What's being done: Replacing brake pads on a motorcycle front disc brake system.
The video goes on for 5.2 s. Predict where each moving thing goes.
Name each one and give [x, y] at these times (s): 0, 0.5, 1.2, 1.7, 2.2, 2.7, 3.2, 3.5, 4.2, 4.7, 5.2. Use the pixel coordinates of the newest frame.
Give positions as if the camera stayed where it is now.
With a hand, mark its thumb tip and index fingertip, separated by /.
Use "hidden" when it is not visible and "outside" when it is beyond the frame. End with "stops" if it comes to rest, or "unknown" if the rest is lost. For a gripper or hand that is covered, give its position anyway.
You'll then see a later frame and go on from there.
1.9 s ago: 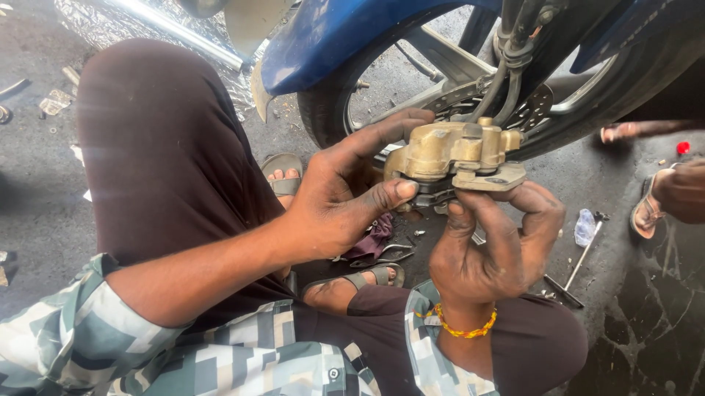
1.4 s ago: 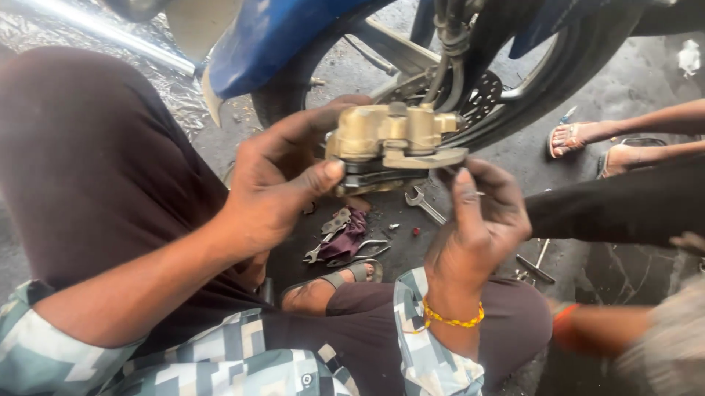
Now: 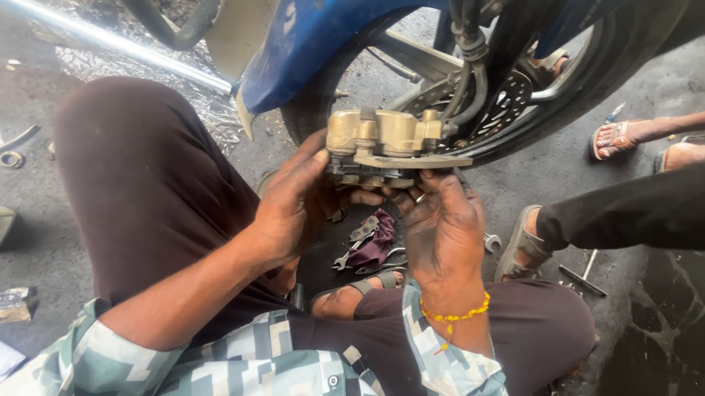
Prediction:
gold brake caliper with pads: [386, 145] [384, 146] [395, 150] [390, 151] [393, 153] [393, 154] [389, 157] [388, 154] [371, 145] [371, 149] [375, 155]
left hand: [323, 151]/[357, 123] [322, 154]/[359, 126] [340, 168]/[349, 128] [335, 167]/[355, 130] [338, 168]/[356, 135] [338, 173]/[354, 138] [358, 185]/[355, 150] [358, 179]/[350, 142] [337, 162]/[341, 137] [340, 172]/[341, 138] [346, 180]/[344, 138]
right hand: [441, 171]/[425, 164] [406, 178]/[413, 144] [402, 178]/[415, 146] [405, 181]/[419, 145] [403, 180]/[418, 145] [410, 181]/[417, 154] [404, 181]/[411, 161] [397, 181]/[405, 160] [416, 172]/[395, 153] [416, 174]/[400, 155] [415, 171]/[405, 147]

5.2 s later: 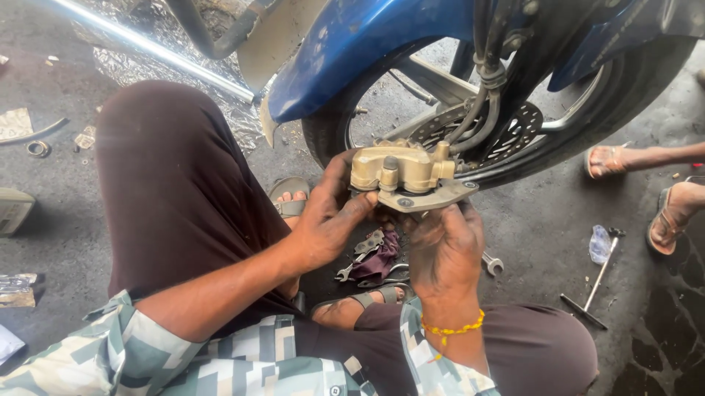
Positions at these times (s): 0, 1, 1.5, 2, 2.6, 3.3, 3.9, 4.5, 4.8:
gold brake caliper with pads: [401, 173] [404, 170] [406, 175] [418, 179] [416, 180] [408, 174] [404, 173] stops
left hand: [373, 194]/[372, 154] [370, 184]/[374, 156] [375, 194]/[384, 176] [370, 196]/[389, 175] [368, 194]/[389, 178] [361, 181]/[385, 171] [354, 175]/[382, 176] [350, 169]/[370, 188] [356, 177]/[384, 169]
right hand: [439, 191]/[431, 168] [447, 190]/[434, 179] [451, 196]/[434, 186] [458, 199]/[440, 188] [456, 201]/[440, 188] [463, 207]/[443, 188] [463, 216]/[443, 177] [448, 222]/[440, 176] [449, 209]/[442, 185]

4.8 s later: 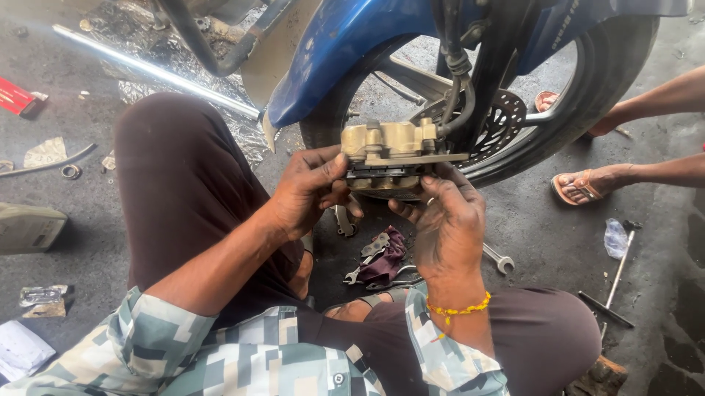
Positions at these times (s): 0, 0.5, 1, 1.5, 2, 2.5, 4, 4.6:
gold brake caliper with pads: [386, 152] [388, 155] [389, 153] [387, 154] [398, 148] [394, 149] [413, 168] [402, 172]
left hand: [341, 154]/[371, 151] [346, 159]/[376, 155] [346, 156]/[375, 157] [344, 160]/[373, 154] [363, 191]/[354, 171] [358, 190]/[352, 175] [386, 218]/[350, 144] [387, 211]/[369, 152]
right hand: [429, 179]/[422, 159] [414, 171]/[417, 157] [411, 176]/[415, 159] [413, 176]/[415, 160] [428, 172]/[422, 159] [420, 173]/[421, 153] [445, 192]/[429, 155] [424, 194]/[430, 148]

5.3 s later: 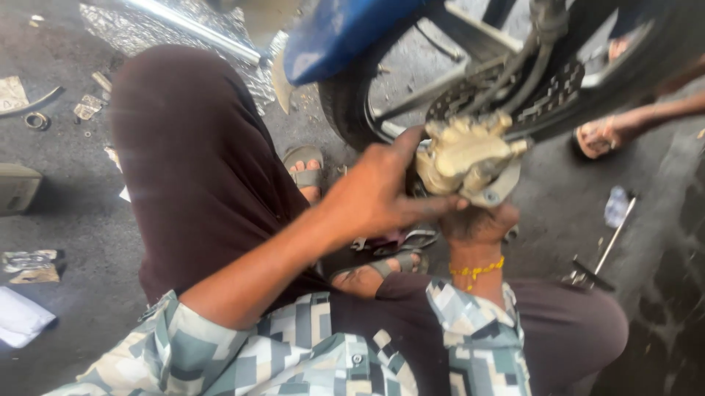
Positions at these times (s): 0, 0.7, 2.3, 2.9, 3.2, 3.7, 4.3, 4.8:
gold brake caliper with pads: [468, 160] [456, 123] [394, 119] [414, 113] [418, 120] [415, 121] [406, 122] [416, 128]
silver pad retaining pin: hidden hidden hidden hidden hidden [404, 199] [530, 146] [485, 133]
left hand: [457, 207]/[432, 138] [437, 172]/[432, 109] [364, 130]/[380, 110] [367, 141]/[385, 77] [377, 123]/[389, 74] [379, 103]/[400, 67] [364, 154]/[398, 71] [377, 167]/[413, 79]
right hand: [491, 186]/[483, 132] [486, 163]/[491, 139] [395, 218]/[404, 202] [372, 242]/[373, 242] [373, 247]/[375, 247] [419, 211]/[421, 199] [544, 156]/[567, 141] [494, 139]/[508, 123]

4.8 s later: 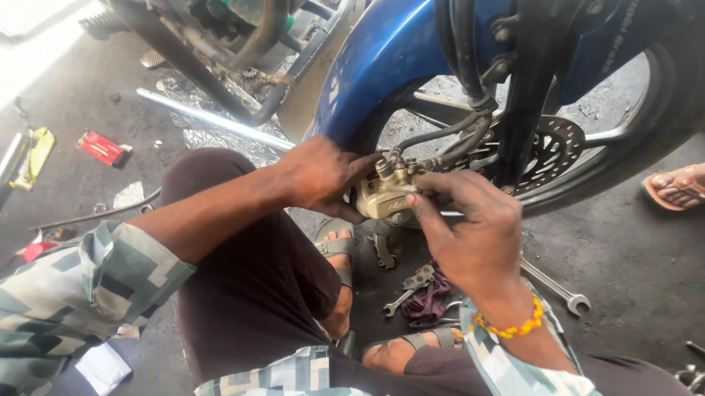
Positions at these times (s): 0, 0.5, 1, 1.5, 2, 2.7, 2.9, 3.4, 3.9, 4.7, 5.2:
gold brake caliper with pads: [386, 191] [384, 192] [375, 192] [381, 198] [380, 197] [374, 197] [374, 196] [374, 196] [378, 181] [358, 187] [364, 184]
silver pad retaining pin: [403, 189] [385, 180] [377, 178] [375, 184] [367, 193] [367, 193] [368, 192] [373, 191] [372, 167] [377, 173] [369, 170]
left hand: [355, 226]/[378, 153] [357, 222]/[354, 177] [349, 222]/[344, 177] [349, 225]/[355, 172] [346, 229]/[363, 160] [352, 220]/[362, 157] [352, 212]/[364, 157] [351, 221]/[361, 161] [354, 212]/[345, 174] [339, 222]/[334, 172] [337, 213]/[338, 164]
right hand: [413, 194]/[420, 180] [401, 179]/[409, 166] [394, 178]/[399, 161] [385, 184]/[391, 171] [375, 195]/[380, 186] [375, 190]/[390, 195] [374, 188]/[392, 197] [383, 175]/[398, 206] [381, 166]/[383, 154] [377, 159]/[407, 178] [371, 151]/[391, 173]

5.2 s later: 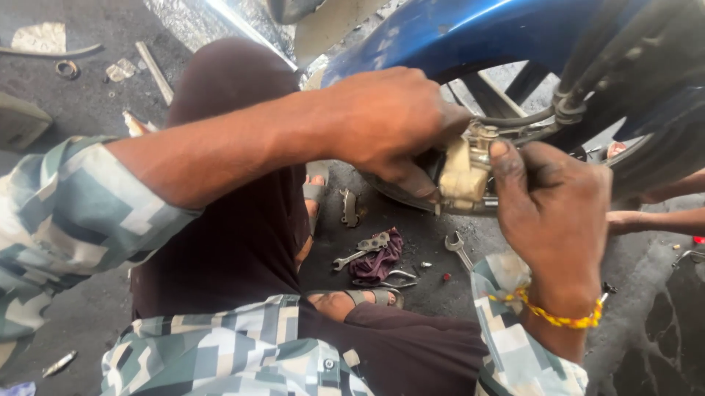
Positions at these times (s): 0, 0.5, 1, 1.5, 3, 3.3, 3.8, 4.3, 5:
gold brake caliper with pads: [466, 173] [461, 176] [459, 175] [459, 175] [494, 159] [468, 135] [453, 126] [432, 122] [434, 129]
silver pad retaining pin: [481, 161] [478, 166] [477, 166] [477, 164] [523, 149] [500, 128] [489, 129] [461, 119] [457, 118]
left hand: [420, 193]/[438, 139] [420, 203]/[440, 140] [416, 199]/[442, 135] [415, 195]/[442, 135] [458, 195]/[500, 89] [441, 163]/[449, 74] [429, 139]/[445, 84] [385, 106]/[432, 83] [392, 109]/[427, 90]
right hand: [503, 143]/[501, 170] [496, 156]/[504, 183] [494, 162]/[500, 174] [490, 159]/[499, 178] [557, 139]/[538, 118] [508, 141]/[505, 98] [492, 137]/[489, 107] [470, 129]/[471, 100] [466, 119]/[476, 102]

